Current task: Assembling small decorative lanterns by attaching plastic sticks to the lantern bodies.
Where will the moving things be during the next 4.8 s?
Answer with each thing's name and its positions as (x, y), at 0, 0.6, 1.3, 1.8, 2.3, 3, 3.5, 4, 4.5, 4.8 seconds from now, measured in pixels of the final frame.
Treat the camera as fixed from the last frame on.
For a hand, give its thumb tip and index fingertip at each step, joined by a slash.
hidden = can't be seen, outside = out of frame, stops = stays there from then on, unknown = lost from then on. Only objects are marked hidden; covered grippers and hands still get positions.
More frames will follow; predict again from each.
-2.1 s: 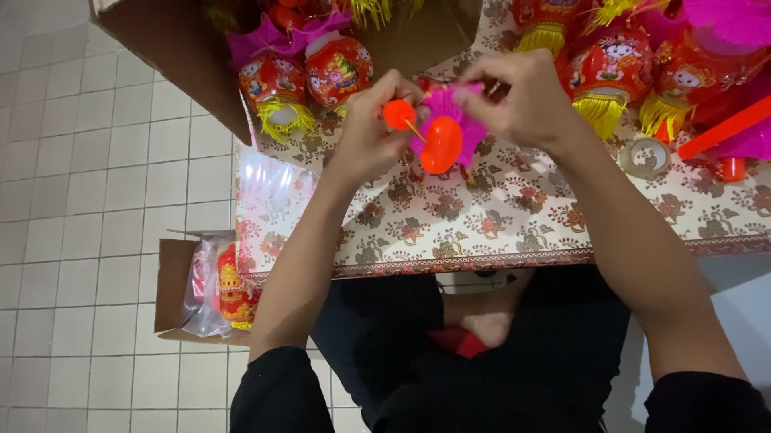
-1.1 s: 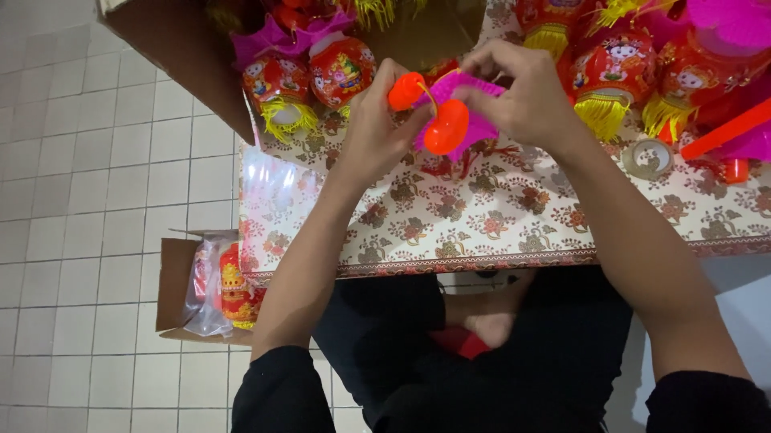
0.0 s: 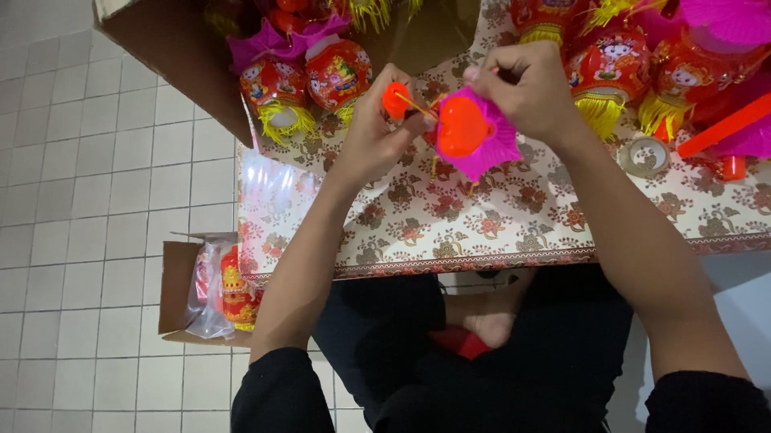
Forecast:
red lantern with pink top and yellow tassel: (472, 132) (473, 132) (470, 127) (462, 118) (459, 109) (415, 74) (411, 79) (394, 69) (397, 69) (391, 64)
orange plastic handle stick: (396, 101) (399, 97) (411, 102) (389, 91) (383, 91) (322, 62) (319, 56) (300, 54) stops
left hand: (436, 115)/(418, 109) (431, 106)/(416, 104) (461, 169)/(433, 92) (452, 148)/(418, 96) (444, 146)/(422, 82) (388, 88)/(384, 69) (373, 81)/(358, 77) (349, 70)/(339, 67) (351, 71)/(339, 62) (343, 70)/(345, 53)
right hand: (467, 74)/(480, 99) (484, 56)/(508, 90) (468, 59)/(485, 94) (482, 74)/(469, 63) (493, 35)/(481, 48) (510, 27)/(515, 70) (541, 24)/(534, 91) (523, 28)/(521, 79) (589, 16)/(571, 30) (535, 37)/(523, 81)

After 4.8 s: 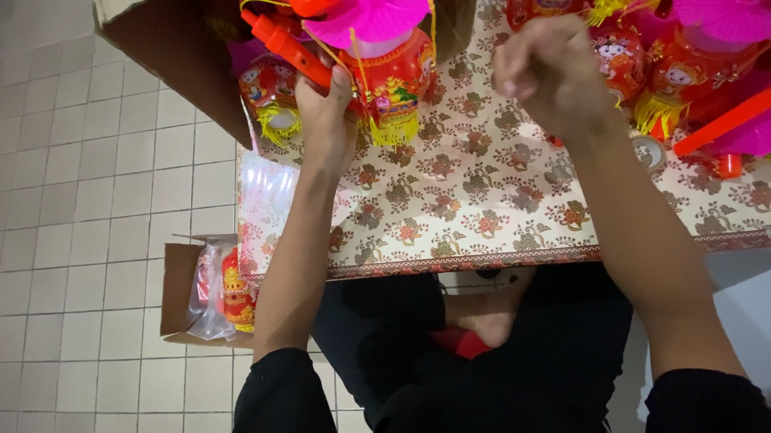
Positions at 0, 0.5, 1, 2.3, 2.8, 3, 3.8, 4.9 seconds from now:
red lantern with pink top and yellow tassel: (389, 65) (393, 69) (378, 65) (397, 65) (436, 69) (442, 67) (482, 35) (462, 39)
orange plastic handle stick: (295, 54) (301, 61) (285, 57) (303, 67) (334, 68) (325, 69) (350, 59) (360, 54)
left hand: (341, 72)/(343, 55) (352, 74)/(348, 72) (326, 67)/(328, 58) (362, 76)/(364, 69) (390, 80)/(371, 70) (384, 75)/(362, 83) (337, 70)/(369, 63) (375, 73)/(383, 42)
right hand: (530, 38)/(519, 81) (435, 97)/(434, 100) (414, 143)/(423, 164) (414, 125)/(426, 80) (472, 80)/(451, 34) (470, 82)/(469, 19) (498, 60)/outside (468, 58)/outside

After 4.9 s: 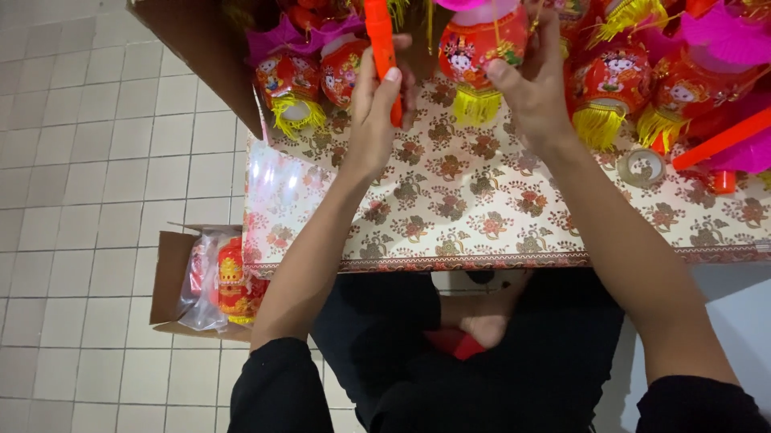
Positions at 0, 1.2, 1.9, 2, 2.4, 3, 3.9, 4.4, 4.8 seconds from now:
red lantern with pink top and yellow tassel: (482, 43) (476, 72) (486, 66) (483, 67) (474, 77) (723, 58) outside outside outside
orange plastic handle stick: (383, 51) (412, 70) (399, 57) (403, 58) (410, 76) (702, 30) outside (744, 18) (744, 18)
left hand: (396, 71)/(406, 40) (411, 75)/(421, 57) (391, 65)/(413, 66) (408, 67)/(421, 58) (448, 91)/(433, 64) (667, 47)/(670, 8) (755, 52)/outside (750, 53)/outside (688, 30)/outside
right hand: (487, 62)/(520, 6) (482, 88)/(512, 39) (499, 73)/(513, 34) (500, 77)/(506, 40) (490, 89)/(494, 46) (735, 76)/outside outside outside (749, 85)/outside

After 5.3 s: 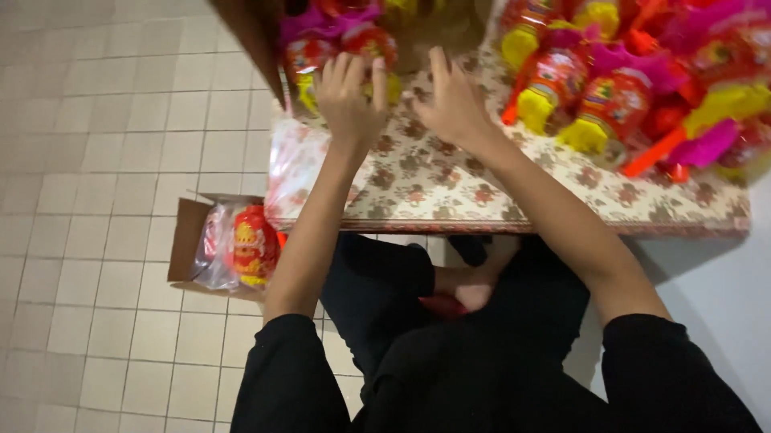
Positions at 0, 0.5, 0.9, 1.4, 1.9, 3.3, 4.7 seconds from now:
red lantern with pink top and yellow tassel: (369, 46) (374, 59) (460, 23) (503, 43) (468, 58) (432, 66) (432, 66)
orange plastic handle stick: hidden hidden (355, 1) (399, 59) (424, 76) (442, 103) (437, 101)
small orange handle cap: hidden hidden hidden hidden (445, 53) (468, 103) (467, 97)
left hand: (377, 59)/(375, 69) (335, 78)/(342, 88) (410, 58)/(358, 21) (400, 77)/(410, 66) (431, 86)/(427, 76) (453, 107)/(444, 92) (450, 104)/(440, 86)
right hand: (406, 94)/(425, 66) (382, 54)/(396, 22) outside (547, 30)/(519, 2) (463, 103)/(493, 52) (457, 106)/(461, 91) (460, 99)/(463, 83)

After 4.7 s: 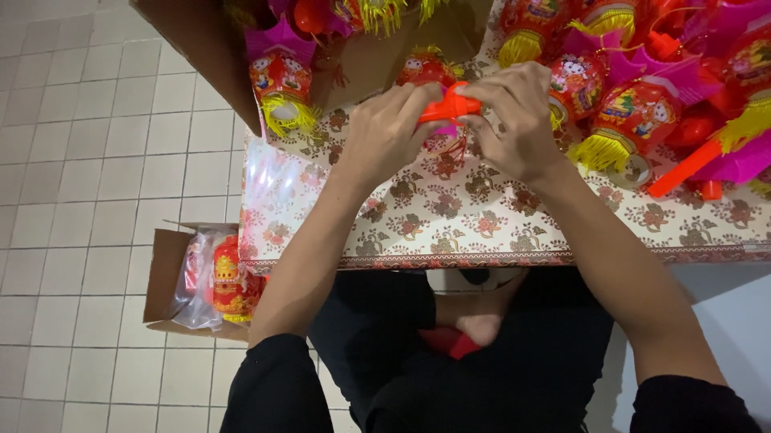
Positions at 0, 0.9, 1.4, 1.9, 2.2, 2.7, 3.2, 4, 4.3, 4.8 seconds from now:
orange plastic handle stick: (434, 112) (433, 112) (423, 97) (421, 96) (430, 114) (446, 122) (448, 115) (446, 114) (423, 78) (411, 74)
small orange handle cap: (470, 106) (469, 104) (479, 98) (453, 126) (417, 183) stops
left hand: (449, 115)/(437, 94) (460, 138)/(441, 91) (432, 105)/(427, 87) (430, 108)/(437, 100) (439, 117)/(440, 99) (459, 124)/(448, 112) (463, 133)/(443, 107) (460, 121)/(445, 109) (424, 93)/(423, 75) (406, 83)/(420, 98)
right hand: (460, 108)/(464, 90) (464, 105)/(464, 91) (463, 108)/(475, 82) (439, 143)/(446, 116) (443, 141)/(453, 117) (452, 127)/(458, 125) (472, 112)/(482, 115) (468, 107)/(481, 106) (467, 118)/(472, 122) (420, 194)/(421, 180)

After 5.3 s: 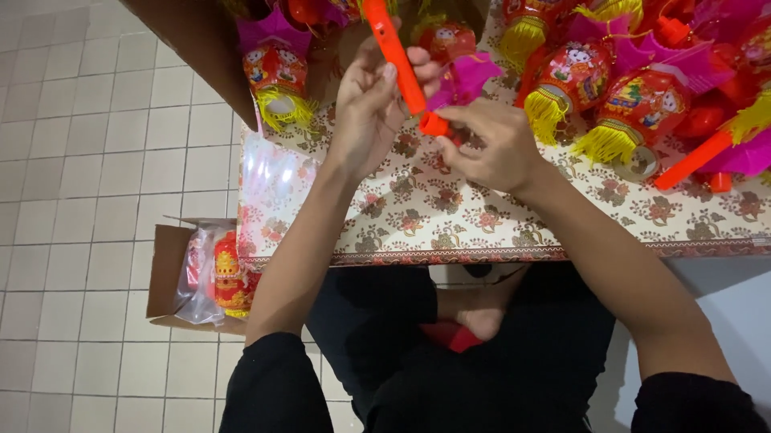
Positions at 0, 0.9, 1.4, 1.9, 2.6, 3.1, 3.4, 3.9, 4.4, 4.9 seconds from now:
orange plastic handle stick: (395, 54) (400, 79) (435, 96) (437, 112) (430, 120) (425, 113) (421, 117) (418, 91) (439, 97) (431, 99)
small orange handle cap: (434, 124) (453, 144) (475, 83) (471, 103) (465, 113) (457, 107) (459, 114) (476, 91) (481, 92) (477, 98)
left hand: (395, 68)/(393, 23) (410, 82)/(387, 26) (441, 104)/(450, 98) (449, 120)/(455, 92) (449, 128)/(451, 107) (439, 114)/(438, 113) (446, 128)/(441, 109) (412, 77)/(417, 81) (417, 85)/(415, 118) (428, 101)/(430, 91)
right hand: (445, 131)/(437, 115) (443, 135)/(447, 136) (484, 81)/(484, 67) (461, 108)/(461, 91) (458, 121)/(461, 98) (464, 113)/(466, 104) (456, 124)/(459, 106) (467, 95)/(479, 81) (468, 100)/(481, 83) (470, 102)/(481, 88)

